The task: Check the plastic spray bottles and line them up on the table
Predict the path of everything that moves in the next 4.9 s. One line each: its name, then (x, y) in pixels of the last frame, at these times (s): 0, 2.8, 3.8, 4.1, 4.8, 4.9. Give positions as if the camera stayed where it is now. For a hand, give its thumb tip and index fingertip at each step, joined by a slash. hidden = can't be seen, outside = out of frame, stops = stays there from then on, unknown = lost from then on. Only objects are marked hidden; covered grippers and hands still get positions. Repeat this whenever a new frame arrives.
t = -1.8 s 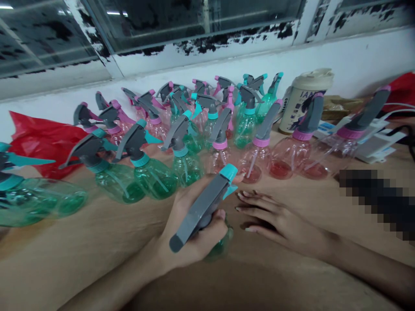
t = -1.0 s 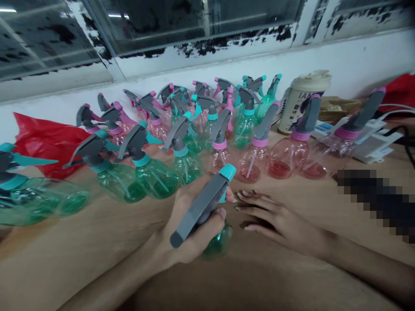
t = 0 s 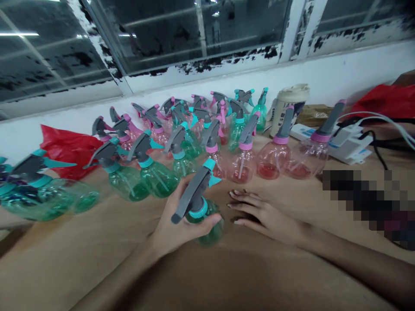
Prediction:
green spray bottle with grey and teal trigger: (204, 216) (92, 185) stops
green spray bottle with grey and teal trigger: (123, 176) (102, 212) (196, 244) (204, 228) (204, 215) (204, 216)
left hand: (216, 213)/(206, 176) (60, 217)/(69, 204) (210, 211)/(222, 196) (214, 201)/(223, 196) (217, 201)/(231, 185) (218, 200)/(231, 184)
right hand: (239, 224)/(229, 207) (96, 210)/(121, 191) (205, 251)/(210, 215) (240, 223)/(234, 205) (238, 214)/(230, 205) (238, 214)/(230, 205)

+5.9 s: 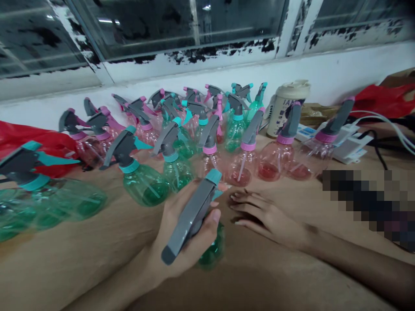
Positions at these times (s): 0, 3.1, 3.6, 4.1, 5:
green spray bottle with grey and teal trigger: (206, 235) (201, 236) (202, 236) (198, 222) (196, 224)
left hand: (220, 213)/(227, 193) (217, 214)/(223, 208) (222, 218)/(229, 187) (214, 205)/(220, 179) (212, 197)/(210, 194)
right hand: (242, 225)/(231, 207) (243, 224)/(231, 213) stops

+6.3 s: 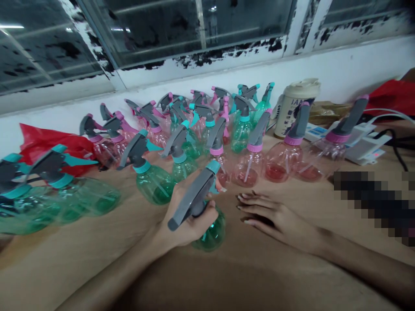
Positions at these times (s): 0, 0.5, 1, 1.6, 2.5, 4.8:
green spray bottle with grey and teal trigger: (206, 220) (208, 220) (207, 221) (207, 223) (208, 221) (199, 234)
left hand: (212, 202)/(218, 194) (215, 202)/(227, 183) (216, 203)/(224, 192) (214, 202)/(219, 195) (217, 199)/(223, 184) (205, 240)/(193, 202)

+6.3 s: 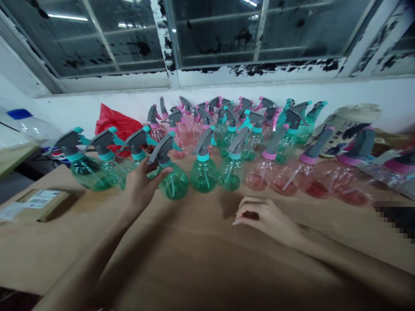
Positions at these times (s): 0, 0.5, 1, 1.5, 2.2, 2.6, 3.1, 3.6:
green spray bottle with grey and teal trigger: (171, 175) (175, 169) (174, 164) stops
green spray bottle with grey and teal trigger: (204, 168) (204, 168) (203, 171) (204, 178) (234, 223) (257, 222) (258, 218) hidden
left hand: (172, 168)/(165, 159) (174, 160)/(169, 151) (161, 178)/(153, 161) (174, 199)/(176, 190) (244, 203)/(249, 191) (268, 203)/(281, 190) (272, 202)/(274, 198) unknown
right hand: (235, 222)/(240, 225) (217, 197)/(224, 198) (197, 175)/(213, 155) (197, 184)/(214, 169) (232, 255)/(241, 219) (286, 224)/(277, 221) (276, 225)/(265, 211) (277, 225)/(267, 204)

